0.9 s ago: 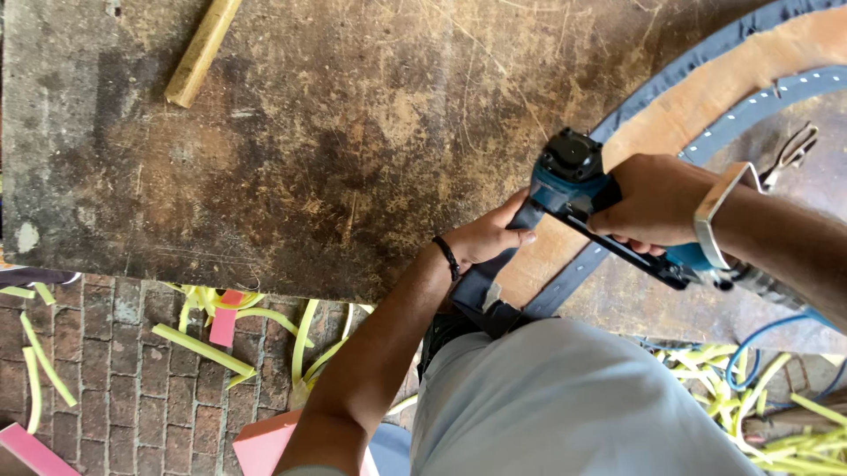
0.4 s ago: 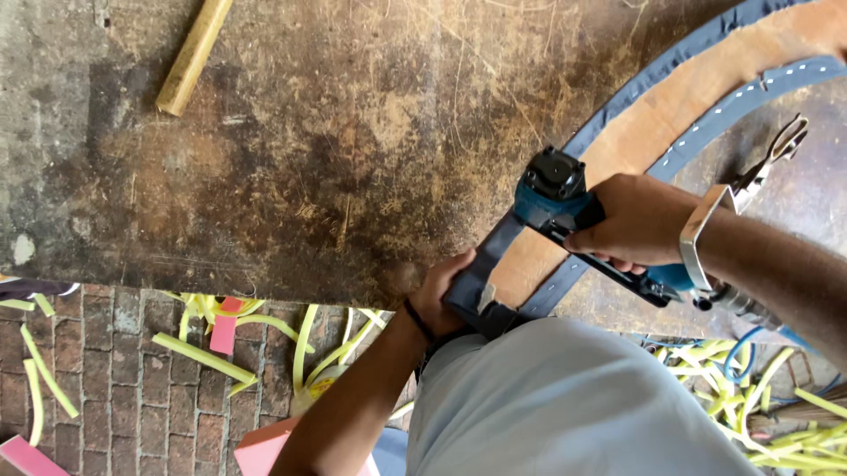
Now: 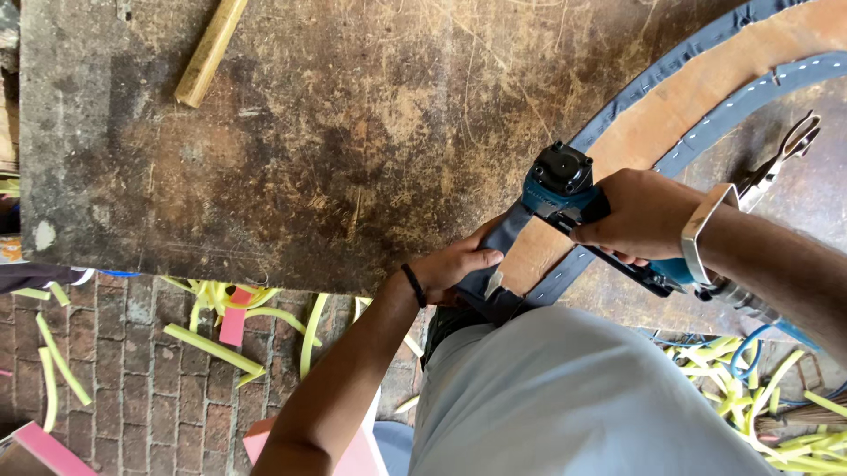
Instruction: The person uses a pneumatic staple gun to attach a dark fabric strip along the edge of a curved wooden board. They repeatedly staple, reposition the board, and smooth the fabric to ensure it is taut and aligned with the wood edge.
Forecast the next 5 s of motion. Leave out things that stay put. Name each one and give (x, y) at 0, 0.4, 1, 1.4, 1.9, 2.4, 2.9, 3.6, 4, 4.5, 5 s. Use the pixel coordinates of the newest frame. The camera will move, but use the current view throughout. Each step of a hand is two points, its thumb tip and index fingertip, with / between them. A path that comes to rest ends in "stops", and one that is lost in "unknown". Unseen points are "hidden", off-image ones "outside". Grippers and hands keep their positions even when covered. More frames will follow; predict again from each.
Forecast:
blue pneumatic staple gun: (580, 212) (563, 229) (604, 213) (614, 170) (621, 187) (621, 187) (621, 187) (621, 187) (620, 165) (631, 154) (534, 185)
curved wooden board with dark fabric: (715, 79) (697, 96) (734, 63) (725, 53) (732, 57) (741, 63) (740, 61) (735, 67) (737, 48) (724, 45) (703, 53)
left hand: (503, 260)/(506, 222) (491, 251)/(497, 216) (484, 253)/(490, 212) (472, 250)/(477, 209) (472, 247)/(476, 215) (469, 246)/(476, 217) (458, 217)/(477, 229) (486, 248)/(487, 204) (488, 223)/(489, 180) (498, 212)/(497, 174) (502, 204)/(495, 166)
right hand: (570, 237)/(601, 244) (555, 256)/(577, 252) (600, 242)/(627, 207) (578, 216)/(585, 171) (482, 242)/(469, 228) (487, 236)/(473, 221) (480, 235)/(476, 229) (572, 224)/(571, 215) (599, 236)/(628, 183) (610, 189)/(637, 156) (538, 210)/(554, 212)

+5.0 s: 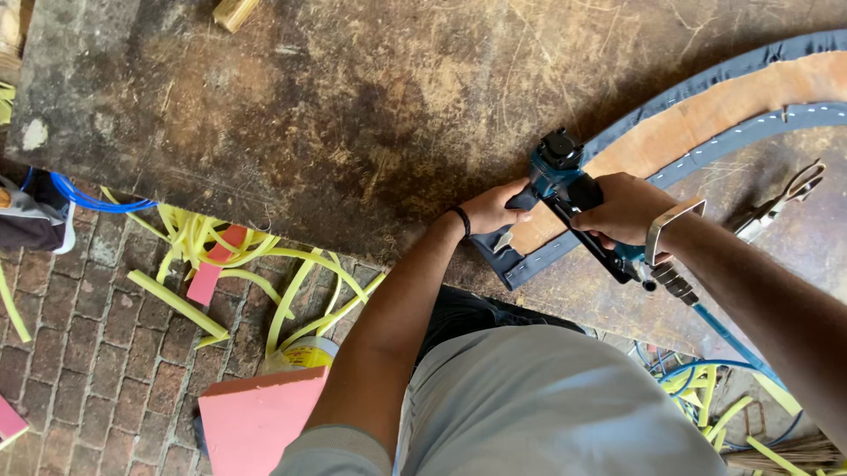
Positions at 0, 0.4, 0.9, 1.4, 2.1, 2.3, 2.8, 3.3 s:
blue pneumatic staple gun: (580, 196) (563, 201) (541, 211) (533, 218) (675, 293) (685, 318) (680, 320) (711, 343)
curved wooden board with dark fabric: (754, 95) (748, 89) (731, 108) (729, 113) (714, 140) (700, 144) (806, 131) outside
left hand: (529, 216)/(526, 178) (529, 221)/(534, 184) (486, 195)/(501, 187) (483, 176)/(493, 181) (493, 244)/(494, 244) (524, 246)/(515, 226) (575, 250)/(547, 222) (511, 255)/(511, 242)
right hand: (574, 223)/(590, 227) (562, 228)/(575, 230) (541, 236)/(557, 239) (532, 246)/(548, 247) (666, 325)/(677, 281) (671, 344)/(664, 304) (637, 341)/(651, 310) outside

